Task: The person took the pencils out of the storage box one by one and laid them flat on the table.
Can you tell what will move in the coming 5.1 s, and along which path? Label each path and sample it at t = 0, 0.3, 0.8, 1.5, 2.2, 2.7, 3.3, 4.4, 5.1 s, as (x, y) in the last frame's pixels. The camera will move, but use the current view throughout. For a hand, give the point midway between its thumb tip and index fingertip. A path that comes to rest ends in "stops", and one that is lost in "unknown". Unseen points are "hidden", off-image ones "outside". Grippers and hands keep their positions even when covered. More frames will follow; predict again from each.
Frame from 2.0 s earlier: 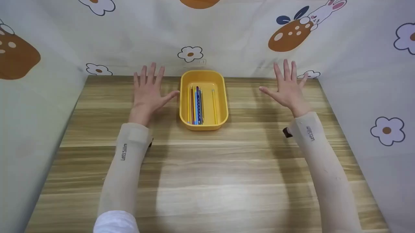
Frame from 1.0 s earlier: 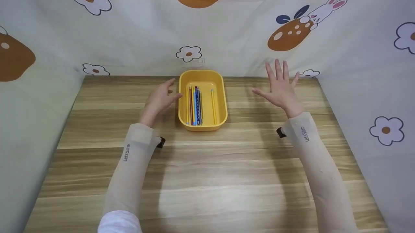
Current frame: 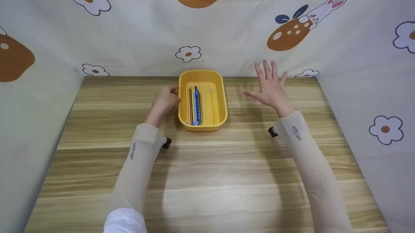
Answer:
right hand: (247, 79) (243, 80) (232, 80) (220, 82) (210, 90) (209, 97) (212, 100) (214, 106) (214, 96)

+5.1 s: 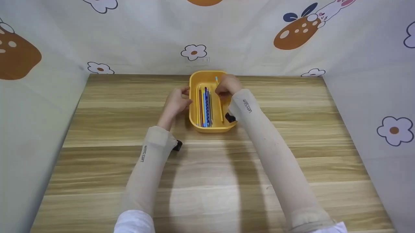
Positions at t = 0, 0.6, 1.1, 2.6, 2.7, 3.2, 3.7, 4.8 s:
yellow pencil with blue eraser: (220, 100) (223, 92) (229, 82) (258, 88) (260, 88) (264, 94) (265, 99) (265, 105)
right hand: (219, 95) (221, 86) (226, 79) (256, 84) (258, 85) (261, 91) (262, 96) (262, 103)

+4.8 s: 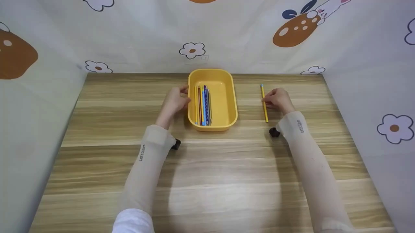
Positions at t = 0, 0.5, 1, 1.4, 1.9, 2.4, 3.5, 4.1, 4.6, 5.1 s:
right hand: (261, 101) (261, 101) (260, 102) (261, 101) (262, 101) (264, 99) (259, 92) (250, 87) (242, 85) (234, 85)

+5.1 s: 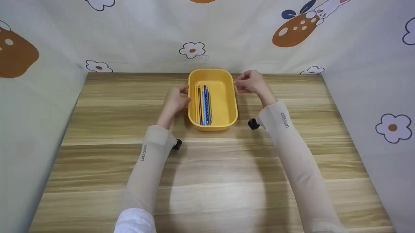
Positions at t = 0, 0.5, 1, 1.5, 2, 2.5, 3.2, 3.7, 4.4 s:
right hand: (233, 85) (225, 86) (220, 88) (214, 90) (210, 94) (208, 97) (208, 102) (208, 107) (209, 109)

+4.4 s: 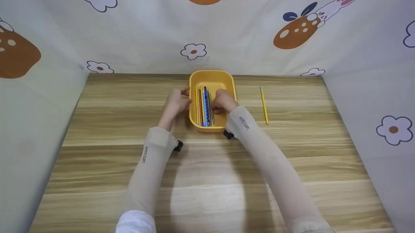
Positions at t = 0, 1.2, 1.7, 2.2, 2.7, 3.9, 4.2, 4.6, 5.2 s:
yellow plastic storage box: (213, 101) (213, 101) (213, 101) (213, 101) (213, 101) (213, 106) (214, 107) (214, 108) (214, 110)
thin brown striped pencil: (212, 107) (212, 108) (212, 107) (212, 103) (216, 95) (250, 87) (258, 91) (266, 94) (274, 98)
left hand: (188, 95) (188, 95) (188, 95) (188, 95) (188, 95) (188, 99) (187, 101) stops
right hand: (210, 110) (211, 112) (209, 109) (209, 105) (213, 100) (247, 92) (254, 94) (263, 97) (271, 102)

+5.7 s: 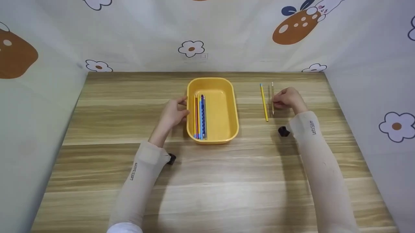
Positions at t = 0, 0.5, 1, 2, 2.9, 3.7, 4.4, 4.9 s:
right hand: (271, 102) (269, 104) (267, 105) (264, 95) (227, 83) (203, 95) (203, 103) (203, 105)

